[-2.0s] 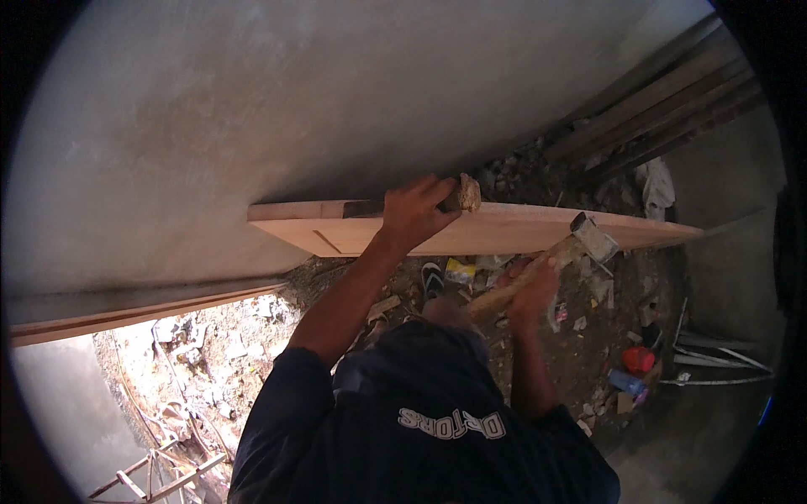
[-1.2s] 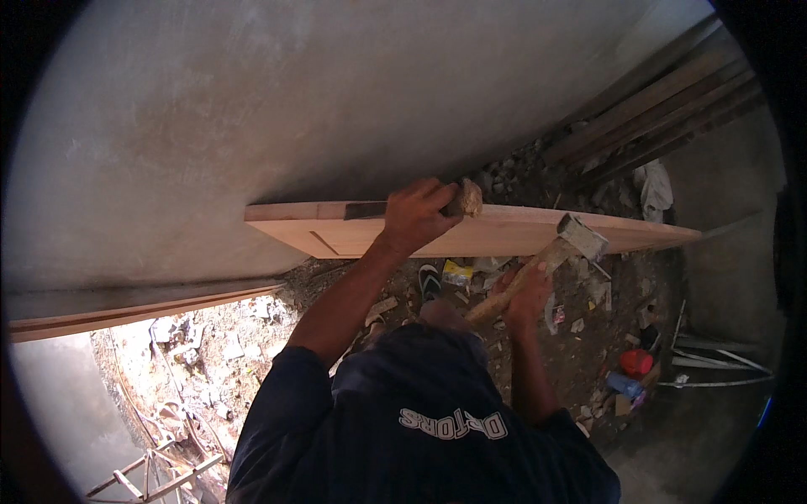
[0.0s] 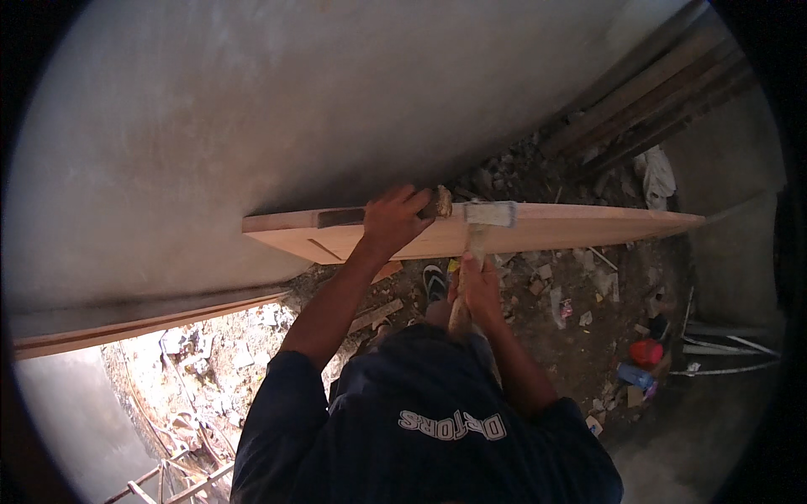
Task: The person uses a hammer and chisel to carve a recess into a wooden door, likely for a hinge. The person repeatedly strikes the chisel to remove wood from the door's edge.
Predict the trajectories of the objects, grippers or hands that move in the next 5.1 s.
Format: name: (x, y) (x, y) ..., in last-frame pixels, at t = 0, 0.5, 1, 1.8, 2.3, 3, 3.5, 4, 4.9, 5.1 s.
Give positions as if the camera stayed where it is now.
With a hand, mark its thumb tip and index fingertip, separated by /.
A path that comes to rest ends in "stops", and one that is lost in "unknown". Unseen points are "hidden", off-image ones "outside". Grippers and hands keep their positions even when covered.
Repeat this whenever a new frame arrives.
wooden-handled hammer: (475, 249) (516, 253) (537, 252) (499, 247) (551, 245) (547, 258) (564, 256) (564, 252) (557, 252) (503, 253)
wood chisel: (388, 210) (427, 209) (429, 209) (417, 213) (431, 209) (424, 209) (420, 209) (413, 209) (420, 209) (422, 209)
left hand: (430, 219)/(426, 194) (468, 221)/(466, 195) (472, 222)/(470, 193) (457, 225)/(457, 200) (472, 220)/(470, 192) (467, 222)/(466, 195) (463, 221)/(461, 194) (459, 218)/(456, 191) (466, 219)/(462, 192) (467, 218)/(462, 194)
right hand: (467, 252)/(460, 262) (510, 253)/(501, 261) (529, 250)/(516, 254) (496, 251)/(486, 263) (551, 240)/(535, 246) (531, 254)/(518, 262) (564, 251)/(542, 253) (567, 246)/(547, 247) (561, 250)/(538, 250) (497, 265)/(499, 266)

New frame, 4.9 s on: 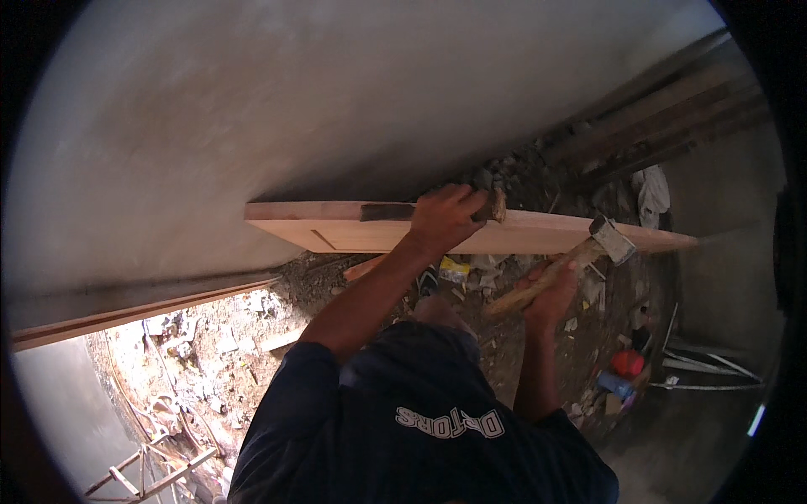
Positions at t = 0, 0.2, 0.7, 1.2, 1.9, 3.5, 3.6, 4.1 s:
wooden-handled hammer: (567, 265) (511, 260) (505, 253) (535, 258) (529, 252) (538, 288) (539, 289) (532, 283)
wood chisel: (436, 209) (438, 209) (426, 207) (429, 202) (420, 200) (441, 214) (442, 214) (447, 211)
left hand: (482, 224)/(482, 197) (482, 223)/(481, 198) (468, 218)/(469, 193) (471, 214)/(470, 187) (460, 209)/(456, 182) (484, 228)/(485, 197) stops
right hand: (572, 264)/(549, 261) (506, 271)/(506, 272) (503, 256)/(492, 262) (530, 255)/(516, 256) (525, 249)/(510, 251) (535, 281)/(522, 289) (535, 282)/(522, 289) (531, 278)/(516, 286)

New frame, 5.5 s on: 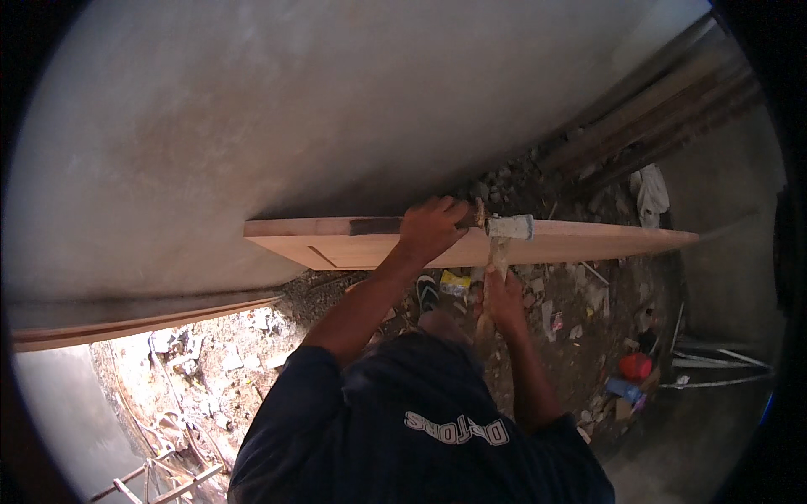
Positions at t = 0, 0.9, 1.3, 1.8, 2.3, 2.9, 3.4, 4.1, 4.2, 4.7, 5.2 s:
wooden-handled hammer: (497, 265) (512, 263) (473, 258) (489, 257) (497, 256) (500, 227) (459, 195) (452, 209) (452, 213) (452, 240) (445, 250)
wood chisel: (420, 220) (409, 215) (394, 215) (386, 212) (367, 201) (275, 204) (272, 224) (276, 267) (278, 274) (277, 285) (268, 294)
wooden door: (472, 246) (472, 246) (472, 246) (472, 246) (472, 246) (472, 246) (430, 264) (416, 259) (414, 262) (410, 271) (408, 285)
left hand: (464, 232)/(463, 208) (450, 225)/(446, 199) (436, 224)/(431, 197) (423, 215)/(415, 187) (400, 186)/(385, 163) (256, 181)/(244, 174) (236, 200)/(240, 207) (223, 254)/(240, 252) (224, 264)/(241, 261) (224, 278)/(238, 276) (215, 281)/(230, 283)
right hand: (500, 264)/(490, 277) (491, 261)/(483, 269) (470, 261)/(465, 272) (482, 257)/(473, 266) (493, 254)/(481, 261) (497, 226)/(486, 234) (445, 206)/(452, 184) (443, 230)/(449, 199) (443, 236)/(447, 202) (445, 268)/(450, 228) (439, 277)/(442, 242)

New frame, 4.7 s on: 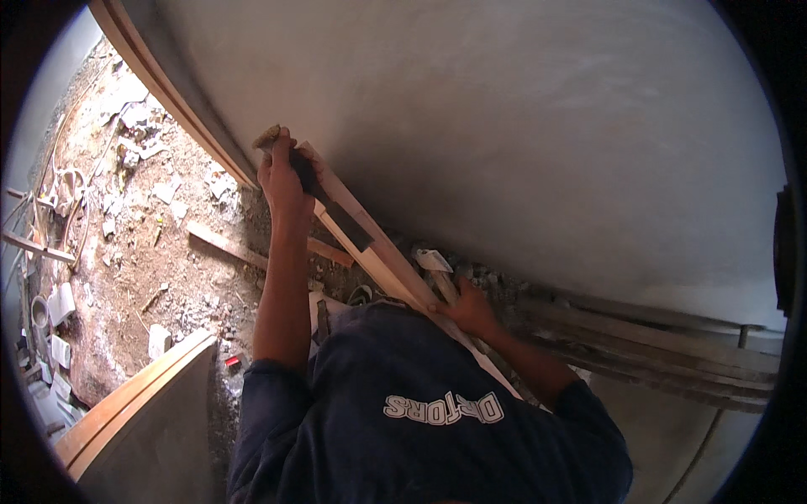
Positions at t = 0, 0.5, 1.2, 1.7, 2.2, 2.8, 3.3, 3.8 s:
wooden-handled hammer: (451, 294) (439, 295) (286, 78) (271, 90) (280, 85) (295, 80) (422, 196) (475, 284)
wood chisel: (314, 188) (301, 187) (287, 190) (279, 198) (288, 200) (289, 199) (352, 281) (412, 309)
wooden door: (406, 285) (392, 292) (465, 366) stops
left hand: (282, 132)/(290, 144) (275, 125)/(280, 141) (277, 146)/(277, 157) (274, 154)/(274, 164) (278, 160)/(278, 167) (275, 155)/(276, 165) (376, 306)/(379, 266) (443, 344)/(472, 324)
right hand: (430, 308)/(455, 283) (419, 309)/(439, 286) (259, 106)/(264, 72) (249, 123)/(257, 94) (247, 121)/(259, 91) (266, 104)/(272, 69) (405, 207)/(413, 191) (463, 286)/(468, 280)

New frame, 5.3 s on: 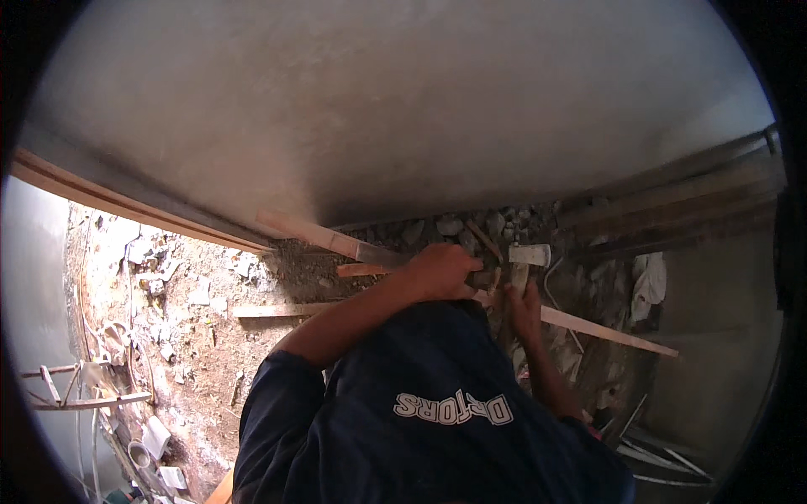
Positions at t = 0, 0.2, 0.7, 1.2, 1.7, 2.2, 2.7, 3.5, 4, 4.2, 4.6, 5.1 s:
wooden-handled hammer: (518, 283) (521, 280) (515, 318) (524, 328) (504, 327) (481, 327) (468, 320) (513, 318) (498, 319) (499, 305) (506, 272) (509, 254)
wood chisel: (426, 267) (426, 263) (423, 269) (420, 267) (419, 269) (410, 272) (396, 266) (415, 265) (304, 260) (309, 256) (318, 226) (327, 220)
wooden door: (479, 295) (479, 295) (479, 295) (479, 295) (479, 295) (479, 295) (479, 295) (479, 295) (444, 290) (446, 282) (458, 260) (463, 251)
left hand: (468, 296)/(477, 266) (466, 295)/(473, 265) (458, 298)/(461, 272) (456, 299)/(461, 269) (450, 300)/(457, 273) (444, 302)/(447, 275) (435, 295)/(437, 270) (446, 303)/(458, 268) (351, 275)/(351, 244) (330, 259)/(334, 228) (346, 228)/(350, 192) (357, 220)/(357, 187)
right hand: (512, 287)/(513, 283) (513, 282)/(515, 277) (507, 310)/(507, 307) (521, 323)/(508, 321) (485, 321)/(480, 323) (473, 319)/(472, 319) (459, 317)/(461, 318) (507, 304)/(503, 309) (487, 310)/(502, 302) (489, 292)/(498, 283) (500, 259)/(504, 256) (503, 236)/(504, 240)

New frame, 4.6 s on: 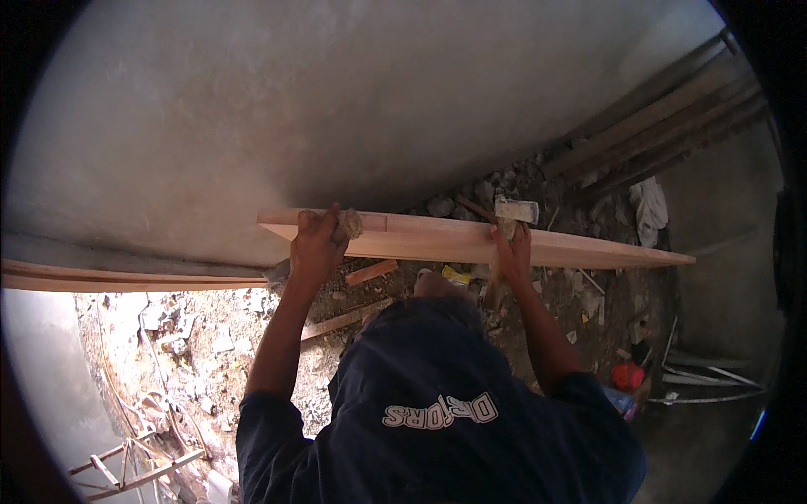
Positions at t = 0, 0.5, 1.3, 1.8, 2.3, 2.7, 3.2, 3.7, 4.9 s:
wooden-handled hammer: (504, 239) (503, 221) (502, 217) (514, 223) (508, 232) (506, 232) (521, 231) (521, 221) (508, 230)
wood chisel: (315, 247) (322, 239) (322, 199) (353, 144) (431, 186) (422, 184) (424, 181) (423, 180) (427, 192)
wooden door: (454, 241) (457, 231) (464, 224) stops
left hand: (342, 241)/(336, 207) (350, 230)/(341, 200) (339, 168)/(332, 166) (379, 132)/(369, 122) (469, 201)/(464, 171) (465, 199)/(458, 170) (464, 196)/(454, 169) (461, 193)/(451, 167) (463, 204)/(453, 180)
right hand: (495, 229)/(498, 225) (492, 206)/(494, 209) (492, 203)/(495, 199) (508, 205)/(505, 210) (503, 223)/(499, 220) (503, 219)/(498, 218) (522, 216)/(513, 215) (522, 203)/(515, 205) (507, 210)/(501, 215)

